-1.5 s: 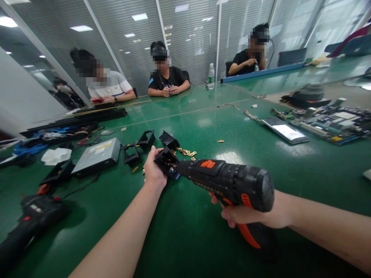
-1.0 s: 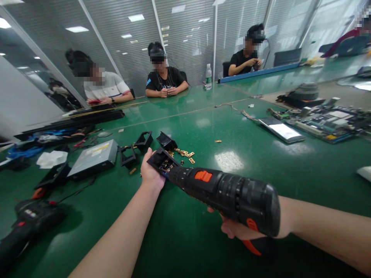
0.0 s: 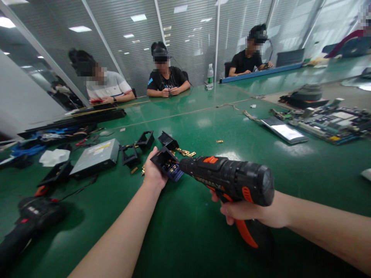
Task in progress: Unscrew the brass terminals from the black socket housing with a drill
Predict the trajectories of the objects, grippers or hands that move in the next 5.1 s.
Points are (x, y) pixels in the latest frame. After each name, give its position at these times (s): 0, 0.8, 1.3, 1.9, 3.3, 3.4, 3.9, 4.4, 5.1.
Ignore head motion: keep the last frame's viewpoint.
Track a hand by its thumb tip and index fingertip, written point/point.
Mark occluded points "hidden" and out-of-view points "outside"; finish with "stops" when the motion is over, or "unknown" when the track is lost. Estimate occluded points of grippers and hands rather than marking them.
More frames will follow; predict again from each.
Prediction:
black and orange cordless drill: (229, 183) (229, 183) (229, 184) (222, 185) (220, 195) (220, 195) (217, 197) stops
left hand: (157, 147)/(167, 151) (158, 147)/(166, 151) (157, 147)/(164, 152) (163, 150)/(169, 152) stops
right hand: (226, 215)/(214, 199) (226, 216)/(220, 209) (227, 218)/(213, 207) (225, 233)/(208, 205) (230, 240)/(221, 217) (229, 244)/(221, 219) (221, 250)/(225, 222) (222, 252)/(217, 224) (207, 223)/(212, 217)

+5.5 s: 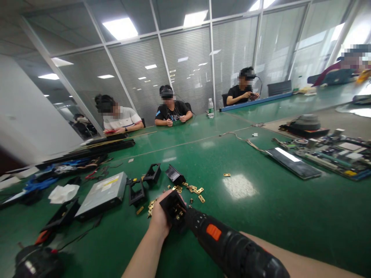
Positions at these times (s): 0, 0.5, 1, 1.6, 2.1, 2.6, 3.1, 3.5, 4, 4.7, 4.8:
black and orange cordless drill: (237, 253) (238, 258) (234, 270) (237, 258) (235, 259) (235, 260) (235, 262) (238, 263) (241, 268) stops
black socket housing with brass terminals: (174, 208) (174, 209) (174, 209) (174, 209) (182, 217) (179, 208) (179, 206) (180, 205) (180, 207) (178, 216) (178, 216)
left hand: (173, 192)/(178, 195) (174, 195)/(180, 197) (172, 192)/(181, 197) (165, 186)/(173, 187) (180, 204)/(176, 208) (180, 208)/(178, 213) (180, 207)/(178, 216) (179, 208)/(177, 215) (177, 207)/(177, 213) (166, 199)/(166, 202) (159, 195)/(159, 197)
right hand: outside/(228, 274) outside outside outside outside outside outside outside outside outside outside

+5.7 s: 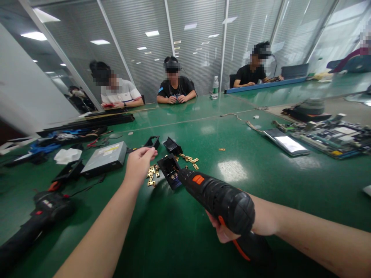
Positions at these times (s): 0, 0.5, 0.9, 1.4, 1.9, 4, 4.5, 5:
black and orange cordless drill: (221, 201) (222, 201) (219, 200) (219, 200) (222, 205) (217, 211) (218, 207) (220, 203)
right hand: (223, 245)/(220, 230) (224, 246)/(223, 231) (221, 249)/(223, 230) (226, 257)/(219, 228) (219, 248)/(222, 230) (221, 259)/(220, 238) unknown

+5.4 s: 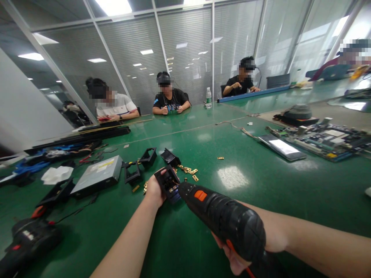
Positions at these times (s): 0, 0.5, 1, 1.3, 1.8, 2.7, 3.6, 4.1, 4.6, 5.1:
black and orange cordless drill: (227, 219) (227, 223) (226, 223) (226, 224) (226, 226) (225, 226) (221, 229) (223, 224) (220, 226) (225, 216)
right hand: outside/(228, 255) outside/(226, 257) outside/(227, 257) outside/(229, 260) outside/(239, 270) outside/(238, 267) outside/(238, 258) outside/(226, 258) outside/(229, 262) outside/(220, 250)

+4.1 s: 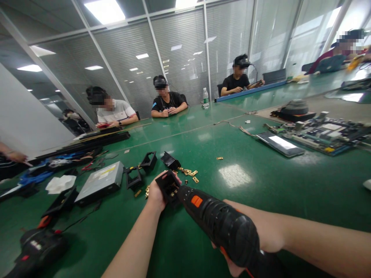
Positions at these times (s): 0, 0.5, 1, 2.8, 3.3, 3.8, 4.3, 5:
black and orange cordless drill: (222, 225) (219, 227) (224, 217) (224, 208) (227, 194) (226, 204) (227, 200) (224, 193)
right hand: outside/(225, 258) outside/(229, 261) outside/(220, 250) (231, 244)/(206, 212) (224, 225)/(217, 211) (226, 227)/(202, 193) (226, 224)/(208, 200) (224, 224)/(220, 213)

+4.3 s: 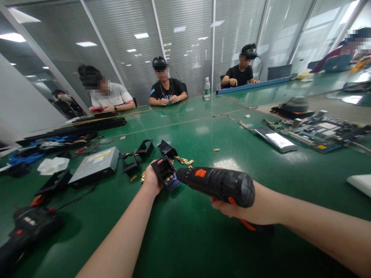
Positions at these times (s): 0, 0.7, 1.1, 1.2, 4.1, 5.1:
right hand: (217, 207)/(202, 185) (216, 206)/(213, 197) (215, 208)/(202, 185) (215, 208)/(201, 180) unknown

